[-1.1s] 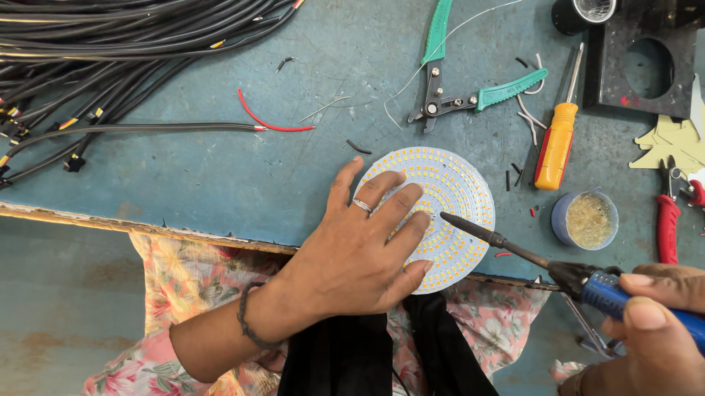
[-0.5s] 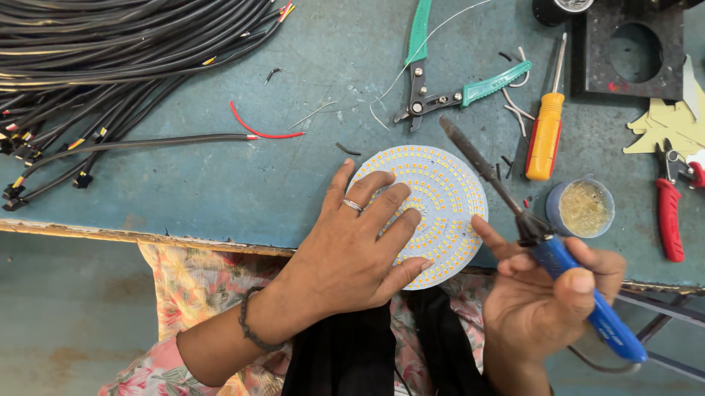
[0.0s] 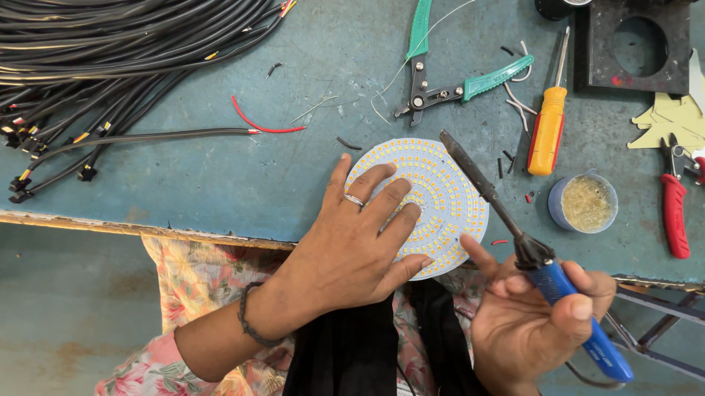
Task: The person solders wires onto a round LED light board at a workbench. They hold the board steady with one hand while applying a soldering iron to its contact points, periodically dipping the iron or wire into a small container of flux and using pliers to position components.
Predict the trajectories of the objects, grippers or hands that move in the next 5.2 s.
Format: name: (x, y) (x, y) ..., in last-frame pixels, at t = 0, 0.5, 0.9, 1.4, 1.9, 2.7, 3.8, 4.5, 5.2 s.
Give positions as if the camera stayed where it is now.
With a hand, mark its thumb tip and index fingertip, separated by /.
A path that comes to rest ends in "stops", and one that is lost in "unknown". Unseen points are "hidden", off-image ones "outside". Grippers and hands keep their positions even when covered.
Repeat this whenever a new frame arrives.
blue-handled soldering iron: (535, 260) (587, 283) (560, 277) (550, 269) (548, 266) (542, 264) (552, 267) (555, 272) (626, 290)
left hand: (426, 267)/(412, 208) (426, 269)/(410, 207) (424, 272)/(412, 206) (424, 273)/(412, 207) (423, 273)/(410, 207) (421, 270)/(407, 206) (421, 268)/(404, 207) (408, 269)/(403, 209) (417, 214)/(409, 198)
right hand: (591, 314)/(569, 279) (651, 317)/(652, 295) (602, 290)/(614, 290) (584, 282)/(600, 292) (583, 280)/(605, 286) (569, 270)/(584, 271) (588, 281)/(607, 289) (602, 306)/(616, 304) (691, 329)/(680, 315)

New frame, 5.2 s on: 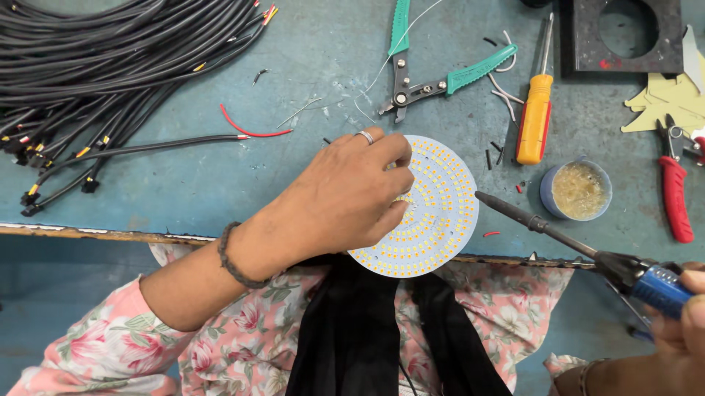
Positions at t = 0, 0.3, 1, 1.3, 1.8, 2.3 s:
blue-handled soldering iron: (630, 275) (625, 282) (624, 275) (604, 227) (511, 158) (586, 184)
long thin solder wire: (399, 41) (399, 41) (399, 41) (399, 41) (399, 41) (430, 23)
left hand: (402, 206)/(393, 192) (400, 208)/(384, 202) (383, 207)/(392, 192) (299, 129)/(306, 109) (322, 88)/(342, 76) (363, 106)/(370, 99)
right hand: (699, 312)/(688, 299) (680, 310)/(678, 294) (690, 318)/(674, 301) (666, 274)/(650, 254) (551, 160)/(555, 169) (642, 190)/(607, 196)

